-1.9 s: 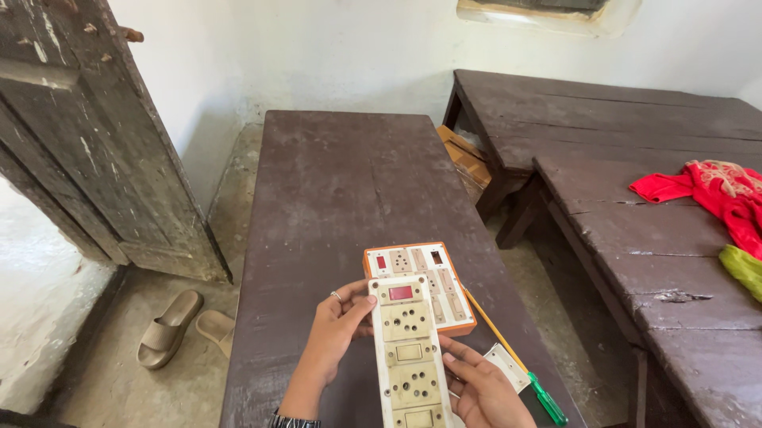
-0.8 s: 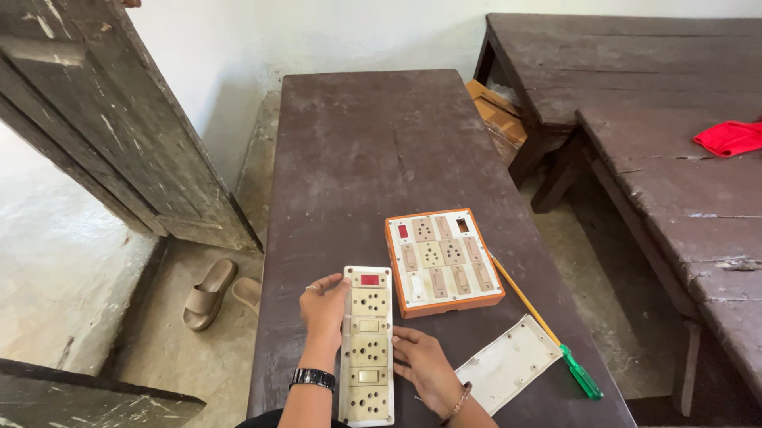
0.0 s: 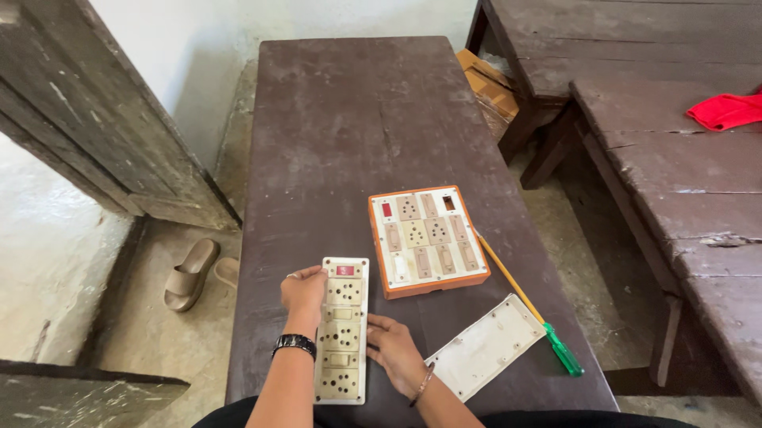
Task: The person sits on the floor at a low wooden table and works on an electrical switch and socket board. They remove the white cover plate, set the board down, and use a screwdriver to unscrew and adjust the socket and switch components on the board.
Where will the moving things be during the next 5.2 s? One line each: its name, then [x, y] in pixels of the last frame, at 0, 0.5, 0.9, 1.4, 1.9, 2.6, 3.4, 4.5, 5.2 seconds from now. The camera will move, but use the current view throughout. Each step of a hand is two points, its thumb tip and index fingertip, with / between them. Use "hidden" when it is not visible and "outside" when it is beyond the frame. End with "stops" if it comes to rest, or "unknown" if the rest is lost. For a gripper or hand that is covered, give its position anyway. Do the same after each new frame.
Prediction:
white plastic back cover: [485, 348] [485, 348] [485, 348] [485, 348] [485, 348] [485, 348] [485, 348] [475, 345] [637, 278]
left hand: [323, 273]/[318, 271] [324, 274]/[319, 273] [329, 263]/[322, 254] [390, 370]/[371, 356] [403, 342]/[389, 317] [557, 289]/[522, 256] [456, 295]/[423, 266] [414, 302]/[396, 285] [407, 303]/[389, 285]
right hand: [366, 329]/[361, 320] [409, 333]/[401, 322] [571, 362]/[553, 348] [579, 360]/[563, 347] [606, 350]/[591, 335] [612, 324]/[592, 314] [598, 328]/[582, 319] [530, 329]/[495, 295] [662, 296]/[625, 303]

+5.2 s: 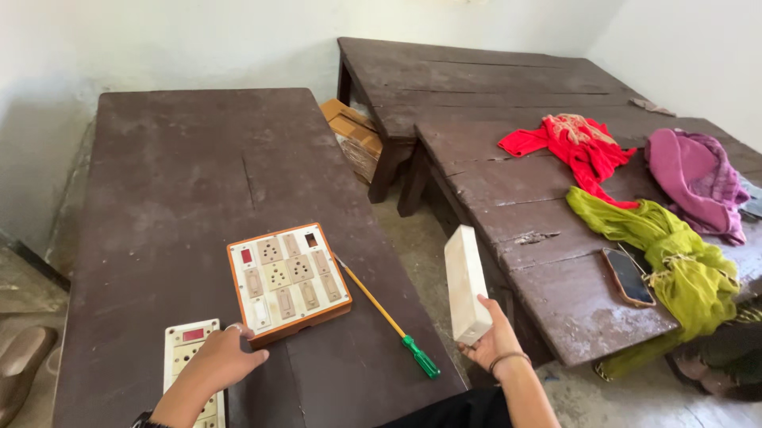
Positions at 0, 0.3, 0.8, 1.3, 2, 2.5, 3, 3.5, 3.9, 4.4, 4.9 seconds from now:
long white socket and switch panel: [190, 378] [190, 378] [190, 378] [190, 378] [190, 378] [190, 378] [190, 378] [190, 378] [190, 378] [190, 378] [197, 395]
white plastic back cover: [467, 285] [479, 311] [497, 324] [369, 342] [358, 352] [362, 357] [366, 358] [340, 374] [339, 381] stops
left hand: [262, 355]/[245, 338] [264, 363]/[247, 347] [264, 366]/[248, 349] [256, 367]/[234, 348] [219, 366]/[188, 353] [236, 375]/[214, 374] [319, 400]/[323, 332] [272, 422]/[283, 356] [270, 388]/[243, 349] [204, 353]/[158, 349] [236, 376]/[165, 346]
right hand: [482, 297]/[462, 309] [498, 304]/[487, 320] [497, 313]/[495, 334] [415, 378]/[405, 319] [395, 381]/[378, 320] [303, 414]/[302, 410] [406, 359]/[409, 351] [414, 346]/[415, 339] [388, 367]/[388, 352] outside/[322, 426] outside/[314, 425]

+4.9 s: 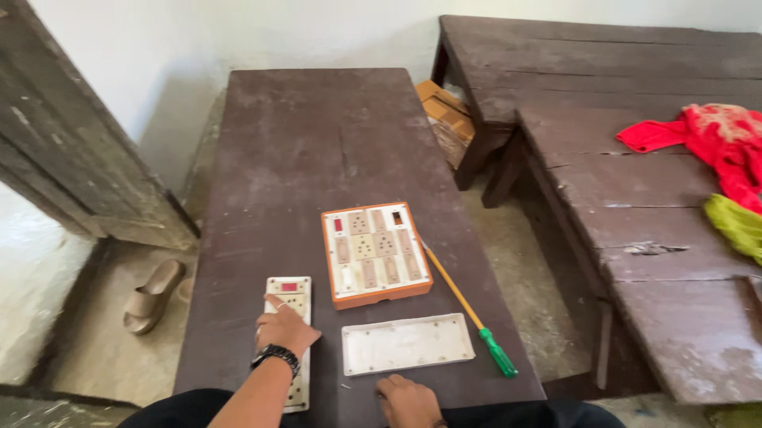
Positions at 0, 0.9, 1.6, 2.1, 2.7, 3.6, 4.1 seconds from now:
long white socket and switch panel: [287, 342] [328, 304] [373, 330] [390, 334] [408, 337] [403, 334] [413, 328]
left hand: [318, 334]/[264, 297] [341, 332]/[340, 254] [366, 351]/[393, 287] [387, 353]/[414, 301] [422, 350]/[437, 300] [352, 370]/[354, 306] [361, 365]/[362, 312]
right hand: [386, 402]/[382, 394] [449, 374]/[451, 361] [523, 335]/[520, 325] [457, 368]/[481, 322] [458, 368]/[450, 298] [452, 360]/[437, 300] [454, 358]/[444, 302]

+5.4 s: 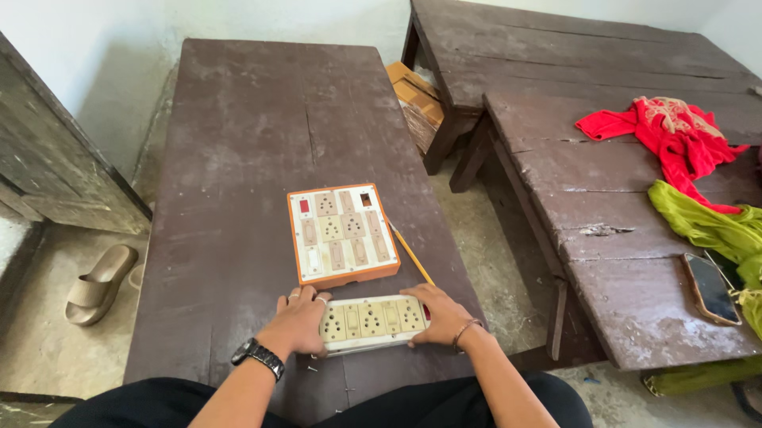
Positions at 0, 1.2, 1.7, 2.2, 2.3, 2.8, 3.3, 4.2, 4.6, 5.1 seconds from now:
white plastic back cover: [369, 346] [379, 342] [379, 341] [379, 337] [387, 336] [373, 344] [373, 344] hidden hidden hidden
small metal screw: [350, 389] [350, 389] [350, 389] [350, 389] [355, 383] [377, 353] [398, 325] [390, 333] stops
left hand: [321, 360]/[326, 297] [317, 354]/[325, 302] [320, 361]/[327, 301] [318, 353]/[327, 305] [322, 349]/[330, 307] [333, 344]/[309, 290] [329, 349]/[308, 322] [335, 350]/[314, 325] stops
right hand: [412, 346]/[403, 293] [444, 339]/[432, 289] [440, 343]/[430, 293] [357, 380]/[360, 361] [355, 384]/[350, 372] [426, 335]/[416, 318] [402, 329]/[403, 321] [394, 341]/[393, 331] stops

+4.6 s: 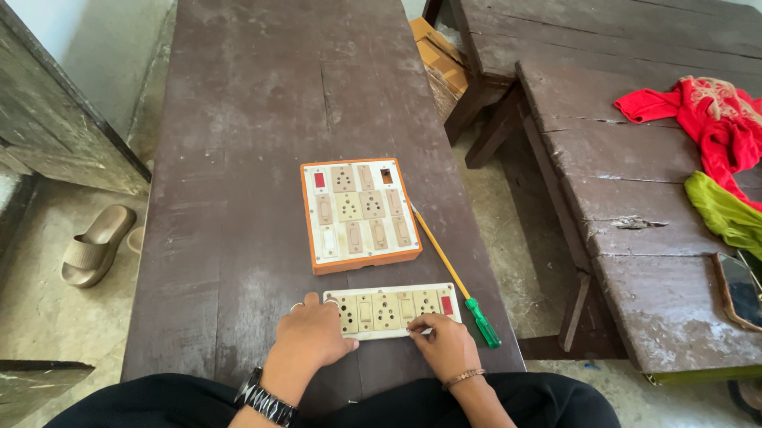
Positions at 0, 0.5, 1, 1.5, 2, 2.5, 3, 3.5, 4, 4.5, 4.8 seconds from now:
green-handled screwdriver: [460, 283] [460, 283] [460, 283] [460, 283] [460, 283] [456, 280] [547, 302] [549, 374] [604, 355] [554, 356] [532, 350]
left hand: [354, 347]/[330, 315] [355, 347]/[331, 319] [355, 348]/[330, 318] [356, 349]/[332, 319] [357, 349]/[333, 320] [357, 346]/[341, 310] [375, 320]/[368, 262] [397, 340]/[408, 340] [404, 345]/[414, 308] [379, 348]/[388, 332] [384, 349]/[389, 335]
right hand: [414, 336]/[413, 328] [412, 337]/[411, 329] [413, 331]/[415, 327] [409, 333]/[416, 334] [433, 325]/[435, 320] [462, 316]/[480, 302] [600, 346]/[611, 322] [624, 400]/[647, 359] [600, 351]/[607, 336] [548, 350]/[557, 335] [520, 344]/[531, 331]

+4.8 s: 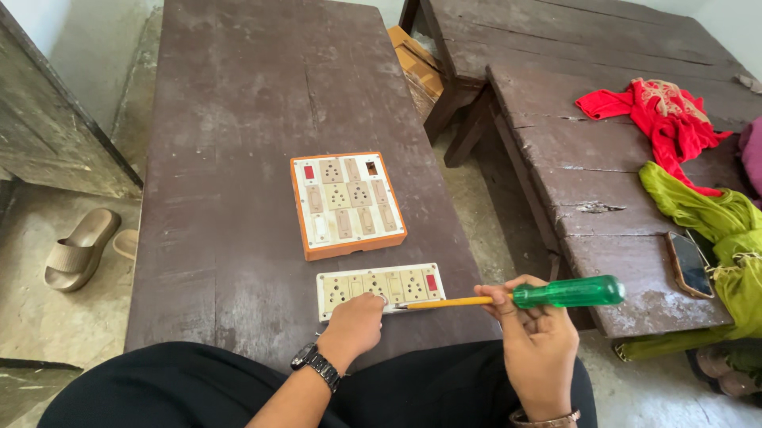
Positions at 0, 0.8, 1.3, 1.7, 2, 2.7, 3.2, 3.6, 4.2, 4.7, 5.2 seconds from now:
green-handled screwdriver: [510, 298] [512, 297] [505, 296] [503, 292] [500, 293] [500, 295] [495, 291] [491, 285] [488, 271] [471, 274] [458, 269]
left hand: [377, 324]/[381, 311] [378, 326]/[380, 314] [386, 304]/[398, 290] [403, 293]/[412, 275] [408, 293]/[417, 274] [411, 298]/[418, 277] [450, 293]/[453, 264] [502, 313]/[504, 256] [510, 285]/[526, 247] [494, 288]/[508, 249] [484, 280]/[487, 233]
right hand: [499, 293]/[508, 282] [503, 292]/[512, 283] [496, 292]/[505, 280] [491, 289]/[500, 278] [488, 291]/[498, 279] [487, 291]/[496, 280] [478, 291]/[490, 277] [484, 299]/[493, 265] [484, 295]/[492, 265] [488, 299]/[492, 263] [458, 290]/[473, 254]

